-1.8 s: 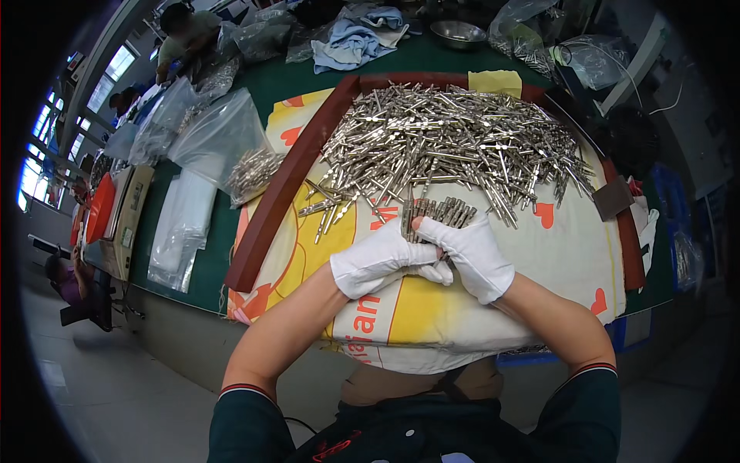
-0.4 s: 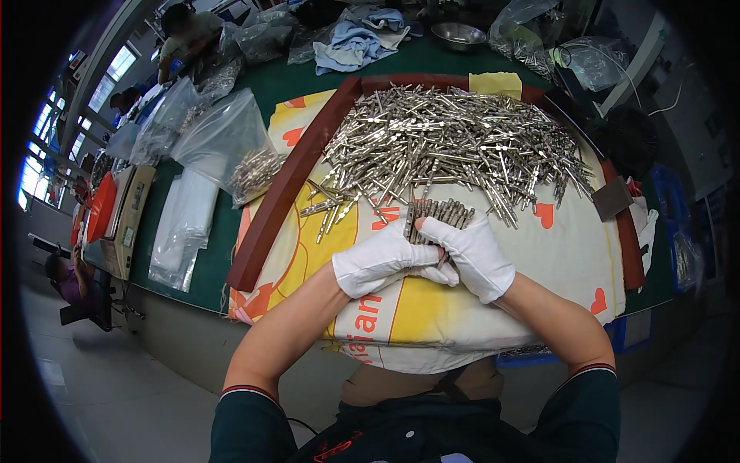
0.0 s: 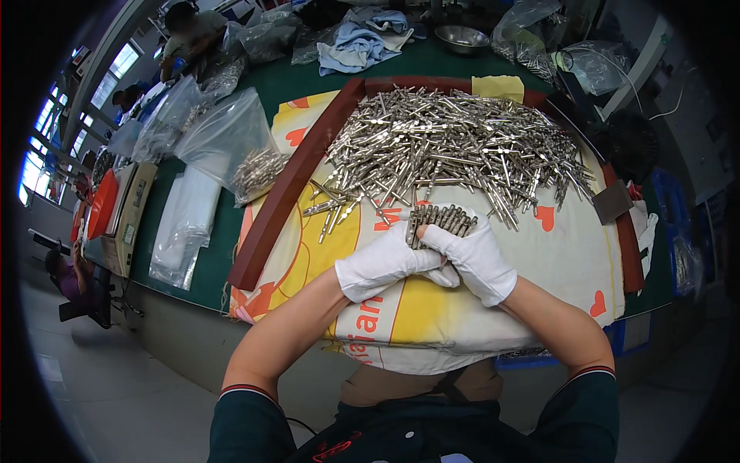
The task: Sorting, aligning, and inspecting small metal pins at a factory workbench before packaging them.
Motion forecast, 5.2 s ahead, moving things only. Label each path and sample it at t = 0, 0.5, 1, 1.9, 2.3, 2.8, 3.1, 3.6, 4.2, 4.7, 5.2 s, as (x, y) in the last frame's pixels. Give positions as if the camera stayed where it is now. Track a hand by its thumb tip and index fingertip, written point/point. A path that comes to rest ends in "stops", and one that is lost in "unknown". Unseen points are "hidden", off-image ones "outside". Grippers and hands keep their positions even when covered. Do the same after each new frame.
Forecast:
bundle of metal pins: (439, 225) (432, 264) (436, 254) (440, 230) (433, 230) (457, 251) (448, 247) (458, 249) (429, 209) stops
left hand: (448, 258)/(457, 238) (442, 297)/(457, 236) (431, 268)/(420, 169) (478, 227)/(469, 219) (462, 246)/(457, 220) (447, 250)/(438, 182) (446, 244)/(427, 183) (467, 284)/(474, 260) (447, 247)/(451, 234) (444, 235)/(450, 230) (441, 237)/(449, 228)
right hand: (417, 225)/(413, 222) (399, 267)/(415, 244) (434, 231)/(445, 239) (454, 202)/(436, 194) (425, 225)/(439, 194) (427, 243)/(447, 242) (428, 241)/(438, 240) (447, 232)/(448, 230) (418, 218)/(403, 214) (426, 219)/(425, 226) (423, 209)/(416, 219)

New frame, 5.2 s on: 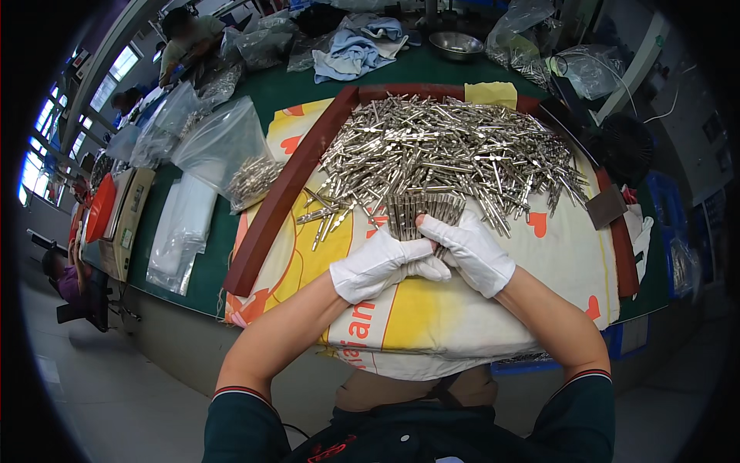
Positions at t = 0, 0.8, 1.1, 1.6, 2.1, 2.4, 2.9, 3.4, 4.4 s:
bundle of metal pins: (423, 214) (428, 218) (431, 216) (432, 218) (431, 244) (463, 237) (316, 121) (210, 127) (246, 172)
clear zip bag of metal pins: (230, 154) (230, 154) (230, 154) (230, 154) (230, 154) (230, 154) (229, 159) (242, 170) (241, 173)
left hand: (432, 244)/(441, 236) (434, 248)/(443, 242) (439, 252)/(444, 248) (436, 252)/(441, 249) (441, 291)/(431, 290) (402, 337)/(411, 325) (187, 169)/(190, 137) (195, 171)/(200, 159) (199, 183)/(206, 172)
right hand: (415, 217)/(407, 227) (406, 230)/(404, 224) (400, 230)/(399, 228) (405, 227)/(400, 229) (402, 251)/(397, 245) (428, 241)/(432, 238) (291, 166)/(288, 149) (210, 157)/(205, 157) (224, 185)/(223, 184)

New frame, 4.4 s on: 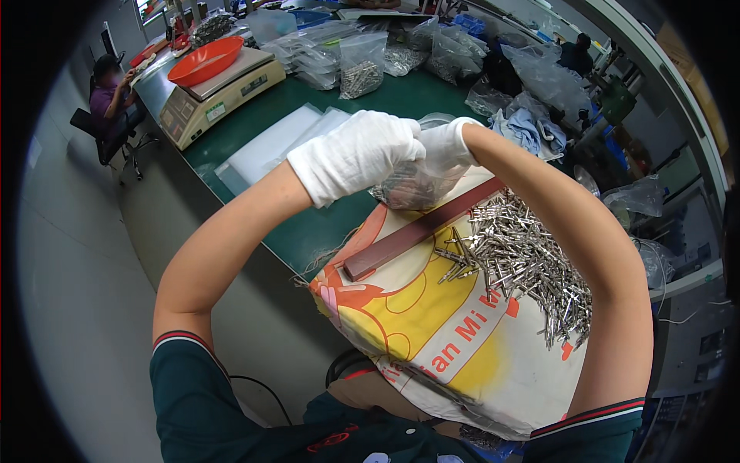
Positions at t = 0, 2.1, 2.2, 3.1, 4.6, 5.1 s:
clear zip bag of metal pins: (414, 174) (422, 146) (419, 151) (421, 157) (423, 155) (430, 159)
left hand: (392, 157)/(410, 156) (385, 111)/(380, 111) (383, 116)/(378, 116) (443, 138)/(444, 147) (429, 117)/(436, 120) (429, 115)/(440, 119)
right hand: (396, 171)/(384, 164) (475, 128)/(485, 131) (473, 130)/(481, 136) (465, 128)/(468, 121) (459, 150)/(451, 125) (460, 145)/(459, 144)

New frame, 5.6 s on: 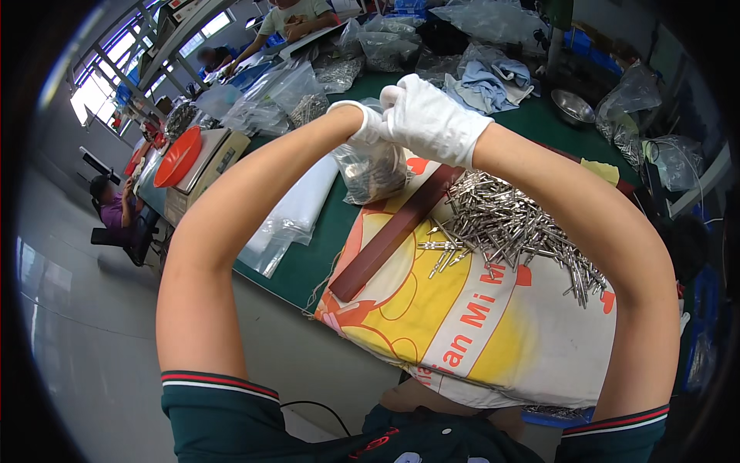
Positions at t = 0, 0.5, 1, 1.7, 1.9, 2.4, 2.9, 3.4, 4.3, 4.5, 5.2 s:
clear zip bag of metal pins: (372, 166) (369, 166) (363, 164) (367, 150) (363, 161) stops
batch of loose metal pins: hidden hidden hidden hidden hidden hidden hidden hidden (576, 287) (564, 293) (523, 316)
left hand: (394, 161)/(413, 150) (389, 166)/(408, 157) (368, 137)/(378, 132) (314, 142)/(313, 139) (311, 155)/(309, 151) (299, 150)/(298, 143) (435, 303)/(437, 291) (528, 307)/(518, 296) (580, 270)/(564, 266) (569, 279)/(559, 275) (498, 341)/(504, 290)
right hand: (389, 129)/(388, 126) (384, 132)/(384, 129) (384, 126)/(379, 122) (411, 117)/(398, 118) (399, 122)/(390, 123) (446, 91)/(444, 85) (597, 282)/(598, 278) (568, 280)/(601, 272) (586, 264)/(584, 276) (576, 272)/(574, 288) (552, 298)/(546, 295)

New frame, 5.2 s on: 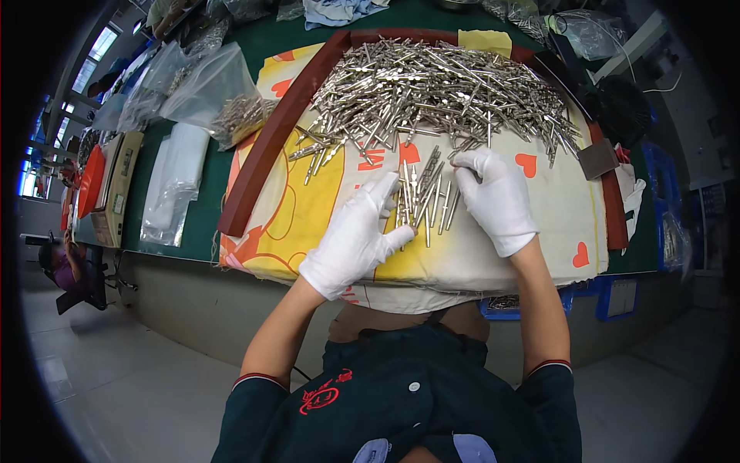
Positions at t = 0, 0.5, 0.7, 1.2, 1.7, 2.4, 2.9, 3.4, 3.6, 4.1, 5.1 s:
batch of loose metal pins: (424, 197) (426, 205) (428, 205) (439, 212) (445, 212) (423, 213) (447, 208) (443, 209) (437, 214) (442, 215) (442, 218)
left hand: (402, 230)/(392, 173) (419, 243)/(407, 166) (422, 242)/(411, 171) (438, 253)/(424, 186) (443, 252)/(437, 187) (436, 253)/(420, 168) (434, 247)/(442, 180) (438, 257)/(449, 171) (441, 257)/(450, 175) (450, 248)/(452, 198) (465, 255)/(465, 183)
right hand: (454, 170)/(447, 169) (432, 164)/(431, 160) (439, 167)/(442, 166) (486, 224)/(502, 225) (470, 203)/(487, 218) (440, 199)/(449, 196) (475, 231)/(477, 178) (461, 235)/(456, 175) (450, 237)/(447, 184) (450, 149)/(469, 139) (488, 205)/(486, 192)

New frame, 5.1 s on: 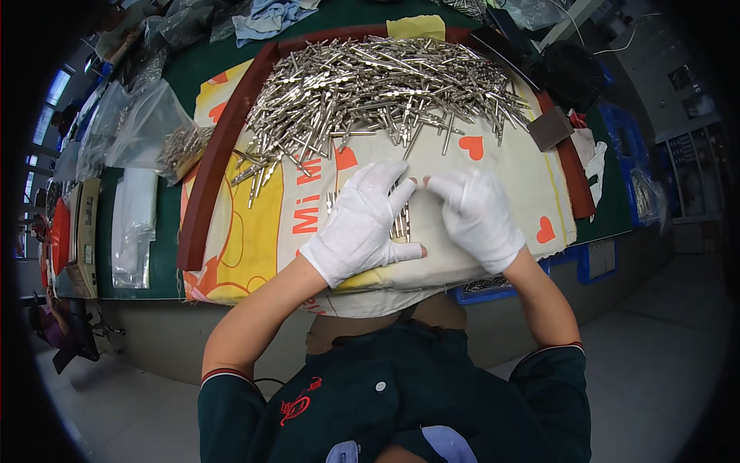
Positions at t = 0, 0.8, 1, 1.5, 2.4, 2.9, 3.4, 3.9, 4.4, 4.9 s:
batch of loose metal pins: (391, 218) (393, 214) (394, 214) (404, 211) (394, 209) (398, 207) (389, 209) (384, 211) stops
left hand: (421, 251)/(409, 177) (416, 240)/(412, 186) (417, 237)/(412, 175) (415, 241)/(416, 179) (406, 239)/(387, 169) (410, 238)/(389, 173) (438, 242)/(419, 161) (438, 247)/(432, 178) (442, 246)/(448, 189) (441, 247)/(446, 181)
right hand: (437, 195)/(433, 183) (431, 160)/(441, 161) (429, 204)/(441, 207) (428, 191)/(435, 191) (383, 141)/(421, 135) (420, 139)/(431, 138) (448, 196)/(465, 204) (452, 193)/(463, 199) (421, 150)/(429, 145) (477, 163)/(486, 173)

